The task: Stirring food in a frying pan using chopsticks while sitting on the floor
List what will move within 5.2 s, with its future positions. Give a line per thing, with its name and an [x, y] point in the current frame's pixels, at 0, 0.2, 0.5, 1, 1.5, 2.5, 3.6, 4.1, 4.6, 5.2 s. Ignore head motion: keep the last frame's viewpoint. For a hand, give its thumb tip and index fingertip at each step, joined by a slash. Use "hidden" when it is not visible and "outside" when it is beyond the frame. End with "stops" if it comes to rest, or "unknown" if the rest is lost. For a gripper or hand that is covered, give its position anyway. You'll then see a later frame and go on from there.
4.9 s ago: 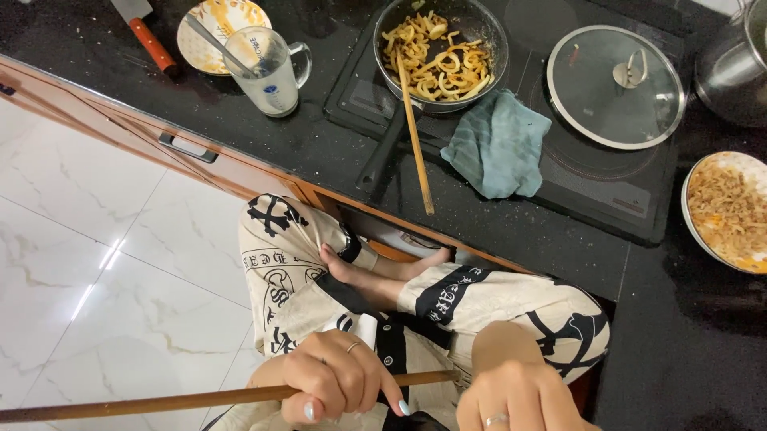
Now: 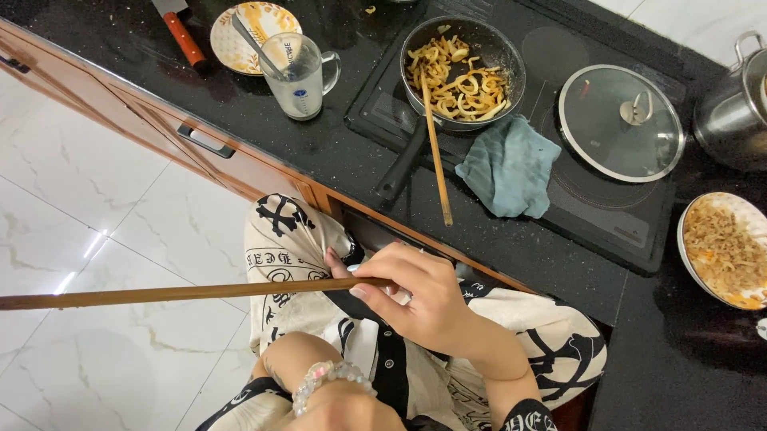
long wooden chopstick: [198, 292] [198, 292] [198, 297] [198, 297] [204, 270] [512, 90] [446, 108] [448, 110] [449, 120] [523, 112]
long wooden chopstick: [434, 144] [434, 144] [434, 144] [434, 144] [434, 144] [434, 144] [434, 144] [434, 144] [457, 126] [517, 124]
right hand: [356, 291]/[359, 274] [358, 290]/[360, 276] [355, 292]/[357, 278] [354, 294]/[356, 277] [367, 277]/[366, 264] [507, 191]/[509, 169] [473, 171]/[456, 146] [432, 160]/[449, 140] [450, 136]/[456, 131] [519, 105]/[519, 109]

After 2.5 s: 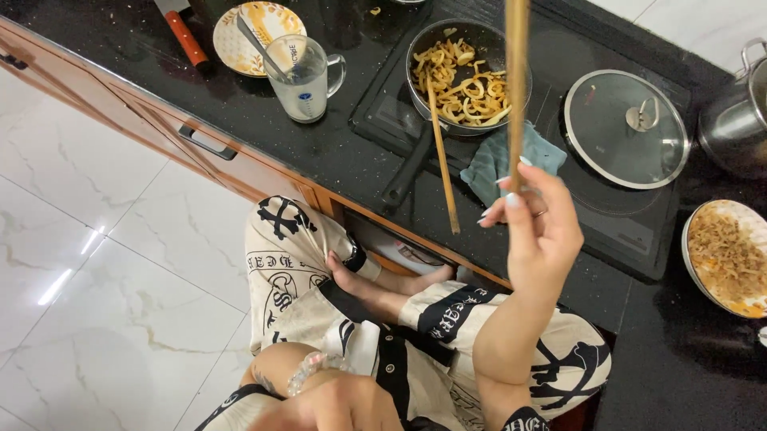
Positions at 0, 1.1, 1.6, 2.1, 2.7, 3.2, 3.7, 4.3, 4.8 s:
long wooden chopstick: [516, 90] [447, 106] [449, 109] [450, 118] [526, 112] [505, 154] [490, 123] [471, 146] [451, 136]
long wooden chopstick: [441, 154] [441, 154] [441, 154] [459, 126] [523, 125] [503, 176] [495, 143] [478, 162] [458, 145]
right hand: [510, 192]/[513, 170] [474, 170]/[457, 145] [433, 159]/[450, 139] [451, 135]/[458, 130] [522, 105]/[522, 108] [503, 152]/[494, 145] [480, 119]/[474, 111] [457, 133]/[451, 131] [445, 130]/[445, 131]

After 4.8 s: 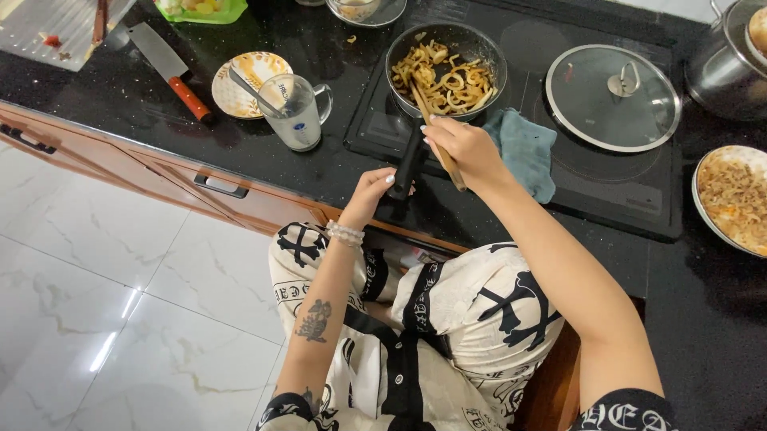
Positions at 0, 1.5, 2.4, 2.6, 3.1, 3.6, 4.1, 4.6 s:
long wooden chopstick: [437, 135] [485, 132] [484, 124] [463, 132] [488, 115] [479, 120] [463, 138] [496, 112]
long wooden chopstick: [434, 138] [481, 134] [479, 128] [460, 135] [485, 117] [473, 125] [459, 140] [491, 115]
left hand: [395, 174]/[407, 184] [387, 173]/[407, 144] stops
right hand: [430, 130]/[431, 132] [478, 125]/[468, 123] [470, 116]/[465, 114] [456, 126]/[447, 124] [478, 109]/[473, 106] [464, 115]/[461, 112] [451, 125]/[443, 126] [485, 109]/[479, 107]

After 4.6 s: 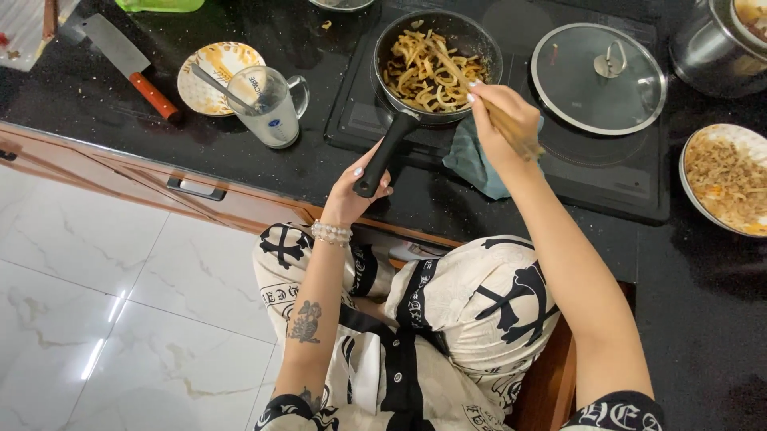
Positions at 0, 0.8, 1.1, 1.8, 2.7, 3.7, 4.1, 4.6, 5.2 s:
long wooden chopstick: [482, 98] [489, 102] [476, 109] [506, 101] [477, 104] [474, 113] [489, 102] [481, 120] [491, 103]
long wooden chopstick: [477, 102] [486, 104] [470, 114] [503, 104] [474, 106] [471, 115] [486, 105] [473, 126] [485, 110]
right hand: [470, 96]/[464, 94] [479, 94]/[477, 89] [463, 100]/[458, 100] [493, 87]/[490, 86] [466, 95]/[465, 86] [457, 105]/[454, 95] [478, 93]/[475, 86] [461, 108]/[458, 111] [474, 94]/[470, 97]

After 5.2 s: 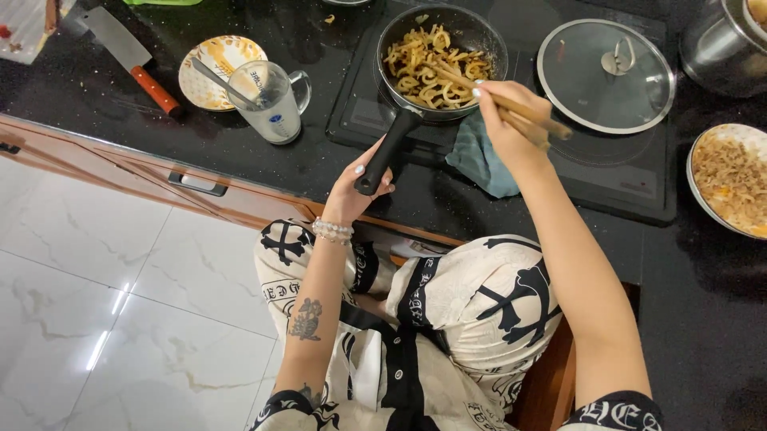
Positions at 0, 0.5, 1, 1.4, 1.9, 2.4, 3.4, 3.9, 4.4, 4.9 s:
long wooden chopstick: [494, 98] [463, 112] [539, 101] [524, 113] [508, 106] [517, 103] [475, 120] [491, 99] [476, 114] [497, 104]
long wooden chopstick: [488, 105] [458, 116] [527, 112] [515, 123] [501, 113] [511, 108] [470, 126] [486, 102] [469, 119] [493, 108]
right hand: [477, 89]/[472, 92] [450, 104]/[444, 104] [513, 87]/[509, 95] [501, 102]/[498, 109] [490, 94]/[489, 94] [499, 89]/[498, 92] [458, 111]/[455, 109] [481, 92]/[477, 90] [464, 104]/[459, 103] [482, 92]/[479, 92]

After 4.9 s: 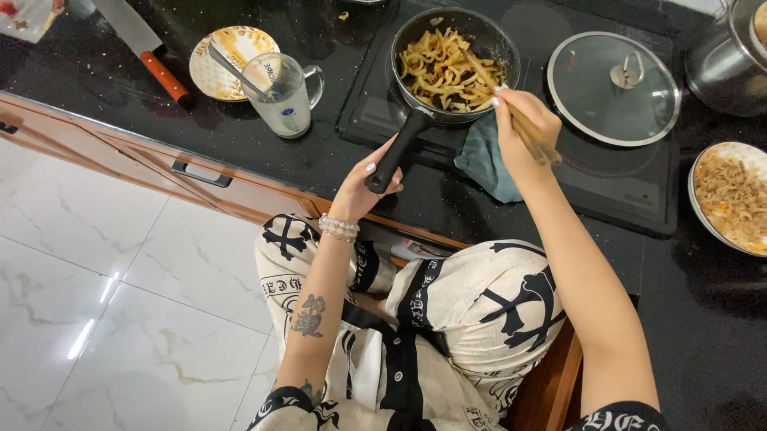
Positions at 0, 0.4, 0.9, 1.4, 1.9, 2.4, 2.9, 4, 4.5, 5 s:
long wooden chopstick: [509, 107] [500, 104] [514, 103] [527, 104] [543, 106] [539, 107] [533, 113] [530, 163] [526, 166] [489, 138]
long wooden chopstick: [505, 110] [496, 107] [509, 107] [521, 108] [532, 115] [530, 116] [526, 119] [524, 166] [519, 169] [485, 140]
right hand: [495, 94]/[492, 94] [487, 97]/[484, 96] [502, 91]/[499, 93] [515, 90]/[511, 89] [528, 91]/[524, 90] [531, 92]/[524, 92] [525, 98]/[520, 98] [518, 156]/[515, 158] [512, 169]/[509, 167] [482, 133]/[470, 130]

